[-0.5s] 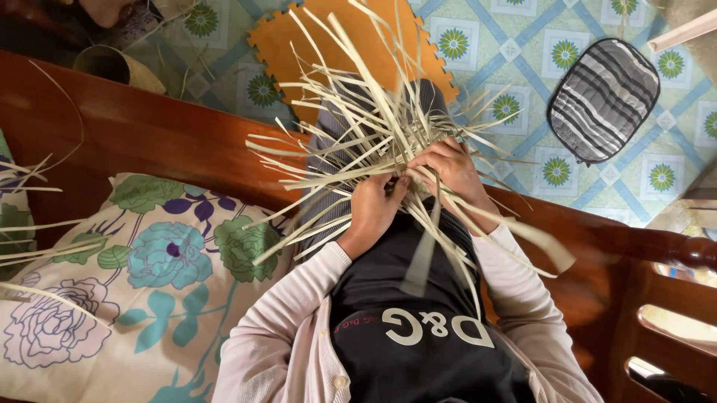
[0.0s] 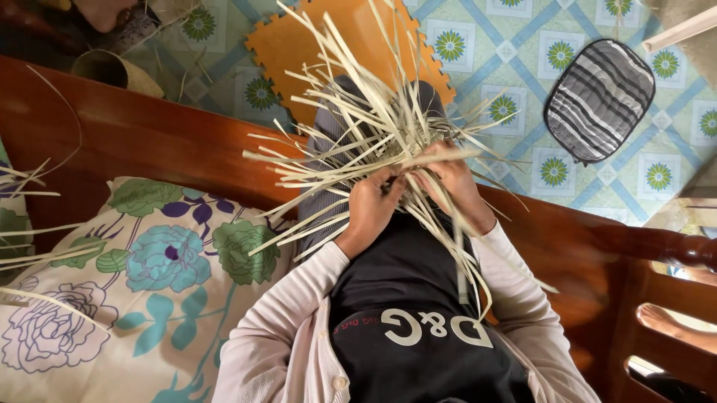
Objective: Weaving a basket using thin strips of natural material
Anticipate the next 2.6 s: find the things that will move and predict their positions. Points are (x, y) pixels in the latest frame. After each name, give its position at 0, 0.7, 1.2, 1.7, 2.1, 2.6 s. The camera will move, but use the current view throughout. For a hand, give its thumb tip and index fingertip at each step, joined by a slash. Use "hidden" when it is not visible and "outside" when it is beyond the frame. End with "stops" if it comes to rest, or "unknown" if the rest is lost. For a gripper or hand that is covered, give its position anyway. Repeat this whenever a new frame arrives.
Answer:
left hand: (402, 180)/(401, 177) (407, 177)/(403, 181) (407, 172)/(403, 184) (406, 172)/(400, 187) (410, 174)/(390, 196) (410, 179)/(399, 193)
right hand: (411, 172)/(411, 167) (418, 174)/(417, 165) (424, 169)/(417, 167) (431, 173)/(421, 167) (424, 178)/(423, 182) (414, 167)/(417, 168)

